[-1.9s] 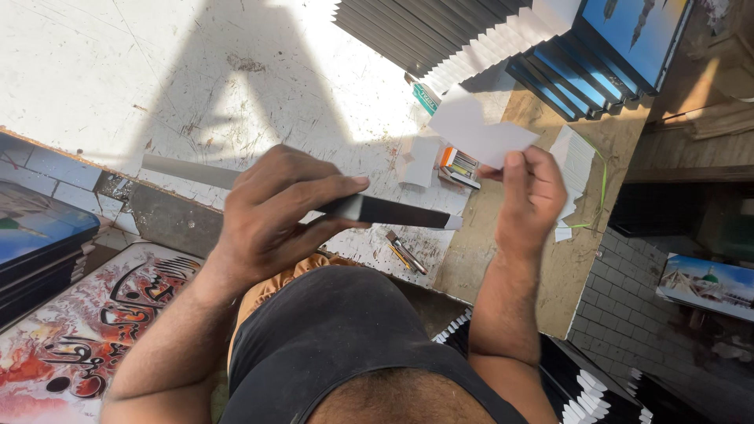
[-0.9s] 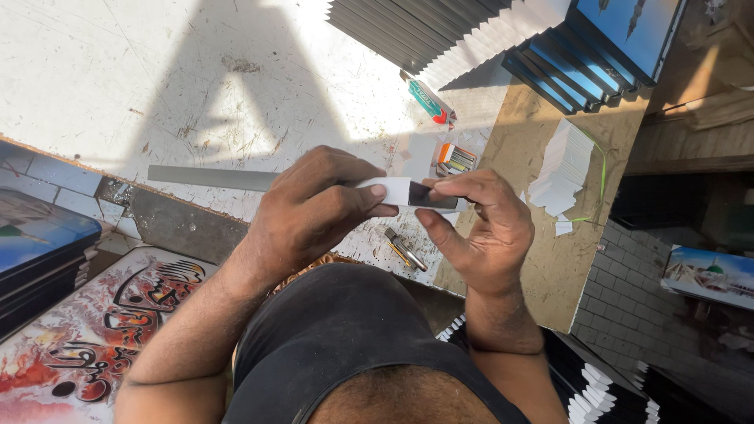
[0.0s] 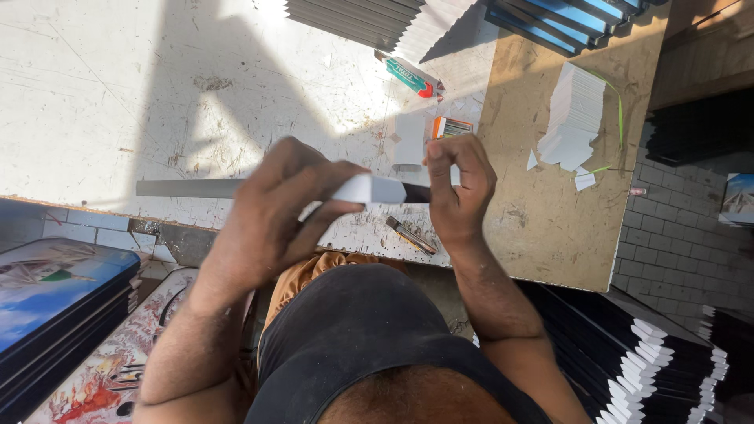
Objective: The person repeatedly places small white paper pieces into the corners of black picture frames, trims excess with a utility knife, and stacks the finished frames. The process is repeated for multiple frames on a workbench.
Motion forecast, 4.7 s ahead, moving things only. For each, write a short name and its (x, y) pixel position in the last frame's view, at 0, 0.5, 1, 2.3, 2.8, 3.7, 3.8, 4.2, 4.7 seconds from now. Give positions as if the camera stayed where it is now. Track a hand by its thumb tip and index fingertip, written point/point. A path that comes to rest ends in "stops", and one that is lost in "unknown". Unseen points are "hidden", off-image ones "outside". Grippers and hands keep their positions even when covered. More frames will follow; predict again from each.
black picture frame with green-domed mosque print: (295, 191) (248, 181) (253, 178) (255, 178) (245, 175) (224, 217) (222, 221) (225, 215) (248, 231)
small metal stapler: (411, 236) (402, 232) (392, 224) (391, 226) (398, 238) stops
white paper corner piece: (370, 190) (363, 196) hidden (359, 203) (365, 191) hidden hidden hidden hidden
white paper corner piece: hidden hidden hidden hidden (410, 140) (397, 161) (357, 187) (290, 202) (290, 221)
left hand: (357, 208)/(358, 172) (363, 211)/(357, 201) (365, 216)/(356, 208) (301, 243)/(292, 218) (192, 265)/(192, 256) (293, 226)/(263, 175) (303, 233)/(262, 170) (290, 219)/(228, 179) (300, 241)/(274, 225)
right hand: (431, 153)/(431, 168) (386, 243)/(404, 226) (386, 232)/(404, 234) (382, 233)/(406, 233) (404, 173)/(414, 151) (412, 191)/(419, 173) (385, 209)/(401, 186) (338, 207)/(349, 185) (333, 238)/(344, 200)

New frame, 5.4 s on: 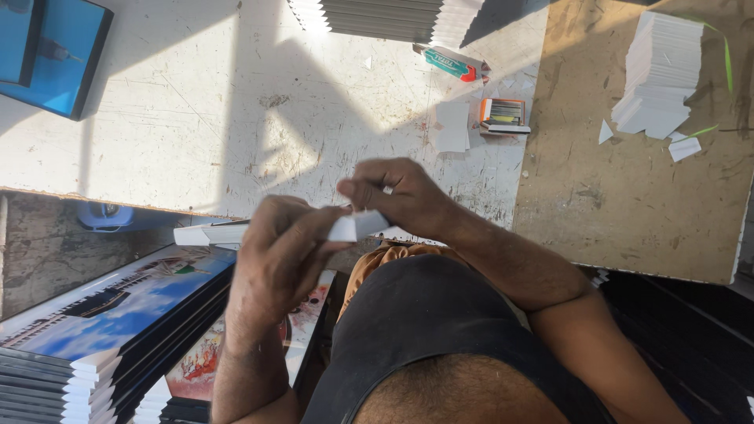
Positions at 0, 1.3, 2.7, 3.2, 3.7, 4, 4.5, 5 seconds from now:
black picture frame with green-domed mosque print: (295, 232) (311, 181) (315, 185) (324, 192) (304, 140) (404, 16) outside outside
small metal stapler: hidden (433, 219) (456, 221) (472, 221) (489, 221) stops
white paper corner piece: hidden (316, 92) (318, 99) (320, 117) (437, 138) (517, 152) (541, 62) outside
white paper corner piece: (356, 225) hidden (402, 214) (376, 181) (331, 124) outside outside hidden
left hand: (340, 236)/(336, 209) (416, 224)/(406, 216) (341, 260)/(345, 253) (351, 252)/(351, 251) (310, 214)/(255, 214) (186, 164)/(132, 119) (213, 2)/outside outside
right hand: (355, 186)/(362, 203) (427, 229)/(449, 223) (441, 240)/(458, 213) (385, 224)/(378, 208) (417, 160)/(426, 143) (531, 111)/(549, 76) (565, 17)/outside outside

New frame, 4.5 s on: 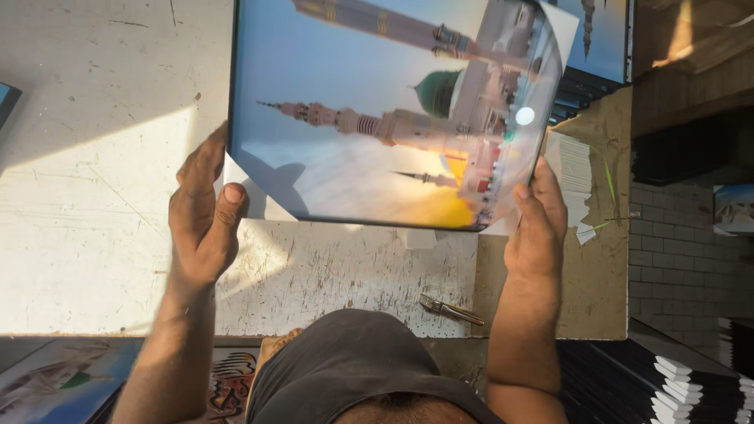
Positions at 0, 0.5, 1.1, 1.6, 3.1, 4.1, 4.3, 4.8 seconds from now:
black picture frame with green-domed mosque print: (389, 106) (377, 6) (376, 9) (379, 3) (379, 3) hidden hidden hidden
black picture frame with blue tower print: hidden hidden hidden hidden outside (179, 256) (203, 320) (272, 332)
white paper corner piece: (503, 224) (494, 80) (496, 78) (487, 61) hidden hidden hidden hidden
left hand: (234, 191)/(222, 131) outside (239, 22)/outside (265, 129)/(250, 118) outside (78, 322)/(62, 308) (141, 374)/(139, 355) (305, 326)/(299, 299)
right hand: (516, 191)/(522, 147) (528, 32)/(520, 14) (545, 80)/(507, 42) (457, 109)/(461, 102) (311, 285)/(321, 258) (352, 276)/(357, 260) (384, 263)/(392, 246) (403, 248)/(406, 249)

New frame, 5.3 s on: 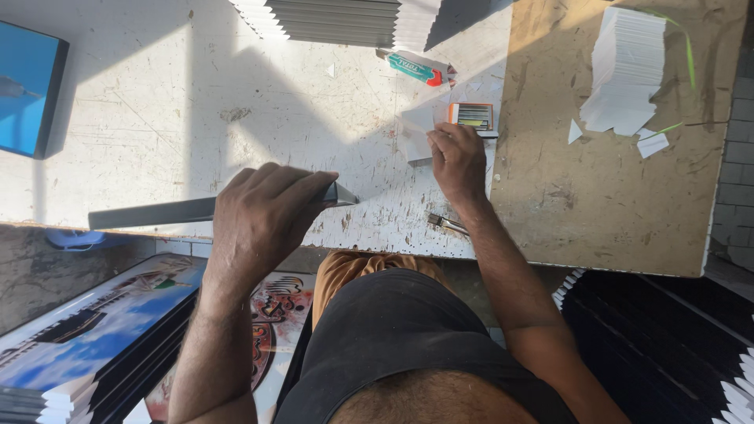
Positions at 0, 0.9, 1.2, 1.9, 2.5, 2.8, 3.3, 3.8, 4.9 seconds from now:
black picture frame with blue tower print: (218, 208) (260, 195) (260, 196) (262, 219) (307, 247) (304, 189) (309, 177) (312, 182) (316, 182)
small metal stapler: (448, 224) (448, 224) (448, 224) hidden hidden (454, 223) (440, 224) (418, 225) (438, 238)
white paper corner piece: (419, 133) (354, 181) (349, 176) (337, 211) (378, 246) (390, 226) hidden hidden (408, 212)
left hand: (330, 198)/(326, 181) (344, 189)/(328, 169) (341, 187)/(333, 175) (337, 223)/(331, 187) (367, 261)/(367, 242) (395, 237)/(387, 229) (410, 225)/(403, 215) (414, 225)/(404, 221) (343, 267)/(335, 260)
right hand: (431, 143)/(431, 136) (364, 196)/(369, 184) (365, 193)/(370, 181) (330, 190)/(333, 208) (418, 214)/(431, 193) (448, 236)/(468, 224) (439, 231)/(461, 227) (427, 231)/(449, 227) (444, 240)/(475, 236)

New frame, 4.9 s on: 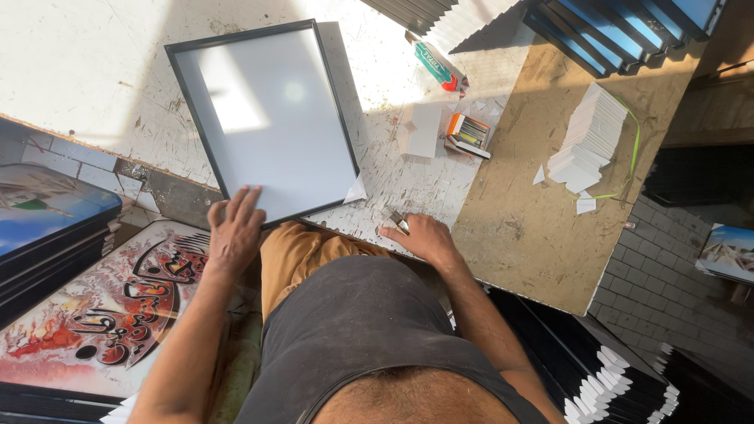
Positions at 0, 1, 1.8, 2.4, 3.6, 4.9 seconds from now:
black picture frame with blue tower print: (265, 124) (284, 223) (293, 199) (302, 221) (267, 160) (252, 154)
small metal stapler: (398, 221) (411, 253) (411, 253) hidden (393, 223) (380, 206)
white paper corner piece: (356, 190) (437, 222) hidden hidden (362, 93) (329, 78)
white paper corner piece: hidden (421, 135) (412, 208) (417, 240) (372, 184) hidden
left hand: (268, 229)/(262, 218) (287, 234)/(273, 198) (401, 228)/(380, 181) (400, 262)/(389, 235) (371, 204)/(361, 187) (366, 206)/(353, 198)
right hand: (385, 227)/(411, 231) (449, 134)/(449, 134) (439, 220)/(459, 203) (418, 257)/(435, 222) (386, 234)/(406, 216) (370, 212)/(390, 216)

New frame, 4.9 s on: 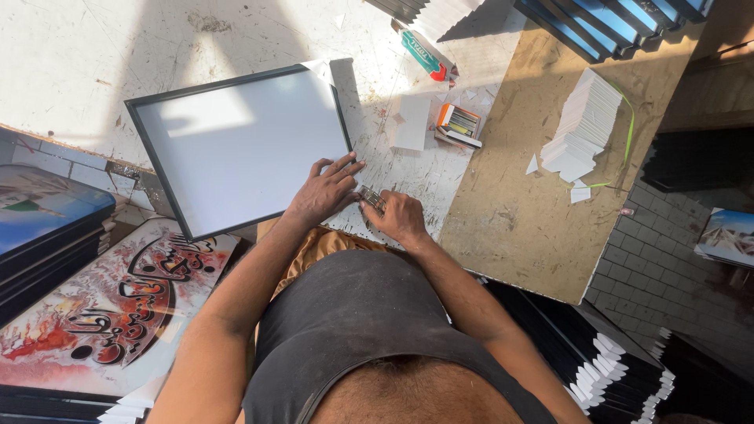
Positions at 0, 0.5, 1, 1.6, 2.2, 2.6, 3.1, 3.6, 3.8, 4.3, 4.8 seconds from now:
black picture frame with blue tower print: (242, 151) (243, 151) (245, 144) (271, 208) (231, 148) (179, 145) (166, 159) (172, 177) (180, 176) (181, 140) (229, 108)
small metal stapler: (373, 200) (380, 207) (400, 219) (400, 219) (400, 219) (400, 219) hidden hidden hidden (395, 216) (385, 209)
white paper corner piece: (318, 71) (318, 71) (320, 68) hidden hidden hidden hidden hidden hidden hidden (126, 35)
white paper corner piece: hidden (352, 185) (353, 182) (417, 175) hidden hidden hidden hidden hidden (309, 85) (268, 7)
white paper corner piece: hidden hidden (413, 120) (409, 119) (415, 120) (267, 138) (243, 155) (287, 227) (291, 232) (294, 175) (333, 176)
left hand: (360, 201)/(347, 193) (322, 212)/(312, 192) (177, 230)/(187, 230) (242, 266)/(247, 245) (302, 159)/(279, 96) (264, 165)/(221, 88) (244, 196)/(229, 172) (282, 258)/(279, 209) (277, 262)/(291, 206) (280, 194)/(281, 167) (332, 191)/(325, 184)
right hand: (364, 206)/(384, 210) (367, 215)/(391, 218) (392, 171)/(414, 165) (414, 135)/(413, 131) (448, 155)/(449, 138) (324, 163)/(342, 138) (303, 196)/(321, 171) (301, 203)/(296, 220) (293, 195)/(296, 222) (381, 224)/(403, 205) (375, 216)/(393, 218)

